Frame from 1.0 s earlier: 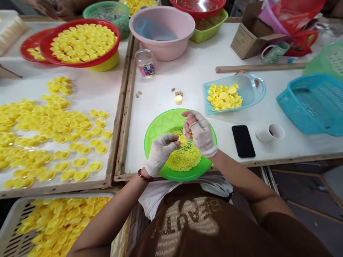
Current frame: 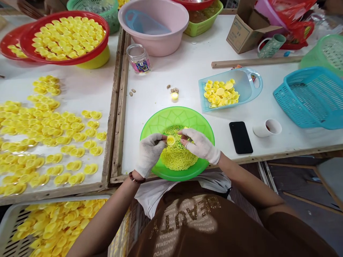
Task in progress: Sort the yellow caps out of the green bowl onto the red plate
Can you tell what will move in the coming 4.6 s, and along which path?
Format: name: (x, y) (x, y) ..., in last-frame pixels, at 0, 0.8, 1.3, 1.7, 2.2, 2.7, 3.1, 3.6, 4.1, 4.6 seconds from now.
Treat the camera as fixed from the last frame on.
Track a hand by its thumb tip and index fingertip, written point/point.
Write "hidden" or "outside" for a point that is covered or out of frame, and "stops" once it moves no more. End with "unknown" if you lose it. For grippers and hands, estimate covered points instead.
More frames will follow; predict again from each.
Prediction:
yellow cap: (171, 141) (171, 140) (174, 140) (169, 140) (107, 157) (54, 161) (63, 106) (75, 105) stops
left hand: (166, 142)/(168, 139) (170, 140)/(169, 139) (171, 140)/(169, 139) (168, 141)/(168, 140) (93, 160)/(100, 158) (37, 163)/(45, 162) (56, 106)/(56, 108) (112, 86)/(117, 89) unknown
right hand: (180, 142)/(176, 137) (181, 149)/(178, 152) (188, 147)/(183, 150) (185, 149)/(181, 153) (109, 122)/(107, 125) (76, 113)/(74, 115) (114, 123)/(115, 124) (165, 155)/(168, 148) (176, 134)/(177, 141) (187, 122)/(188, 134)

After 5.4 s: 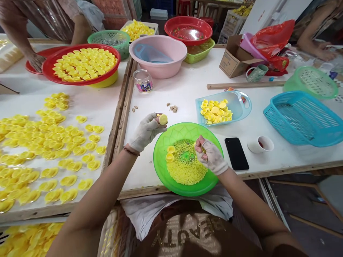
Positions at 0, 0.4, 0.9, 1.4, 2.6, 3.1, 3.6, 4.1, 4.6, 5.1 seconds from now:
yellow cap: (163, 119) (186, 148) (189, 153) (183, 150) (2, 207) hidden hidden hidden hidden hidden
yellow cap: (171, 149) (171, 149) (171, 149) (171, 149) (171, 149) (171, 149) (171, 149) (179, 151) (186, 157) (178, 154)
left hand: (164, 120)/(165, 117) (192, 153)/(188, 145) (191, 159)/(189, 154) (187, 154)/(183, 148) (8, 201)/outside unknown
right hand: (200, 135)/(199, 144) (201, 124)/(198, 136) (201, 130)/(196, 140) (201, 137)/(201, 145) (186, 172)/(183, 170) (191, 166)/(188, 164) (180, 173)/(182, 174) (200, 135)/(198, 143) (202, 128)/(196, 138) (188, 158)/(187, 160)

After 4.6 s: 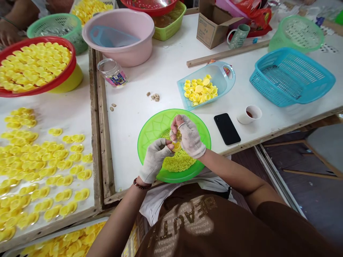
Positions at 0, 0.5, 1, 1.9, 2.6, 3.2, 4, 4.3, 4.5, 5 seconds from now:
yellow cap: (176, 146) (167, 145) (101, 166) hidden hidden hidden hidden hidden hidden hidden
yellow cap: (158, 154) (158, 154) (158, 154) hidden (173, 147) (173, 147) (158, 146) (166, 147) (165, 146) (76, 144)
left hand: (175, 146)/(171, 145) (161, 145)/(160, 144) (84, 176)/(90, 176) (153, 148)/(161, 150) (171, 145)/(170, 146) (170, 144)/(171, 143) (153, 143)/(154, 145) (162, 143)/(163, 147) (162, 143)/(163, 146) (73, 143)/(74, 146)
right hand: (178, 114)/(176, 125) (176, 147)/(177, 149) (182, 154)/(181, 150) (174, 162)/(178, 161) (175, 115)/(176, 126) (182, 116)/(181, 129) (175, 145)/(178, 150) (169, 150)/(158, 141) (176, 139)/(167, 136) (178, 154)/(176, 154)

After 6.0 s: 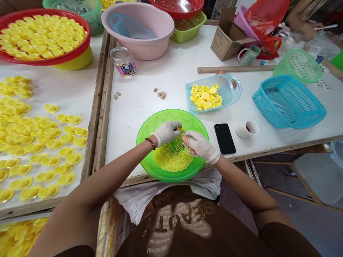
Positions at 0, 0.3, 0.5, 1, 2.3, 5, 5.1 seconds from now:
yellow cap: (182, 131) (178, 142) (177, 144) (166, 141) (170, 148) hidden hidden
left hand: (181, 133)/(181, 132) (176, 140)/(178, 140) (175, 140)/(178, 140) (165, 136)/(163, 139) (169, 142)/(165, 146) (147, 157)/(145, 148) (147, 153)/(145, 147)
right hand: (182, 137)/(185, 142) (185, 118)/(185, 124) (181, 119)/(181, 123) (177, 148)/(177, 148) (176, 152)/(173, 139) unknown

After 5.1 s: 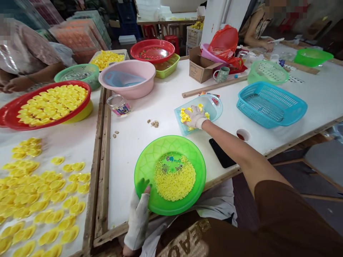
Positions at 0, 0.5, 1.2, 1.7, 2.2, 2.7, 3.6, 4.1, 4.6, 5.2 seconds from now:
handful of yellow caps: (189, 116) (189, 116) (190, 115) (193, 111) (175, 120) (169, 164) stops
yellow cap: hidden hidden hidden hidden hidden hidden (167, 171) (173, 178) (175, 177) (163, 171)
left hand: (149, 187)/(148, 179) (146, 184)/(139, 177) (184, 122)/(180, 115) (194, 113)/(191, 111) (177, 126)/(167, 114) (165, 163)/(161, 155) (164, 168)/(166, 168) (172, 174)/(174, 175) (173, 175)/(175, 178) (162, 169)/(162, 169)
right hand: (187, 122)/(190, 110) (188, 124)/(189, 114) (190, 124)/(191, 110) (196, 120)/(190, 109) (182, 129)/(172, 116) (176, 160)/(170, 158) (166, 165)/(175, 171) (172, 148)/(175, 157) (173, 149)/(175, 158) (178, 184)/(180, 184)

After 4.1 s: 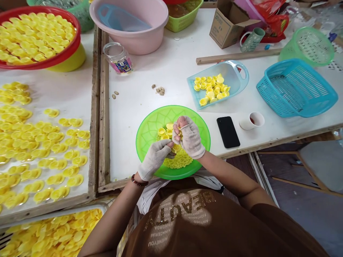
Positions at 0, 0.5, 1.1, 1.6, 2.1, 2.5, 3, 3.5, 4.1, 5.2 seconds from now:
yellow cap: (175, 148) (178, 148) (166, 140) (87, 162) hidden hidden hidden hidden hidden hidden
yellow cap: hidden hidden hidden hidden hidden hidden (175, 146) (178, 145) (176, 143) (64, 128)
left hand: (176, 144)/(176, 146) (176, 145)/(177, 149) (165, 138)/(165, 138) (79, 165)/(85, 165) (77, 171)/(77, 172) (168, 131)/(165, 126) (174, 143)/(172, 143) (177, 142)/(175, 145) (174, 141)/(173, 144) (56, 131)/(62, 133)
right hand: (182, 116)/(182, 127) (183, 118)/(182, 129) (179, 154)/(181, 154) (178, 157)/(178, 158) (178, 154)/(177, 151) (174, 155)/(176, 156) (181, 118)/(180, 128) (187, 114)/(183, 126) (180, 133)/(179, 139) (180, 158)/(177, 157)

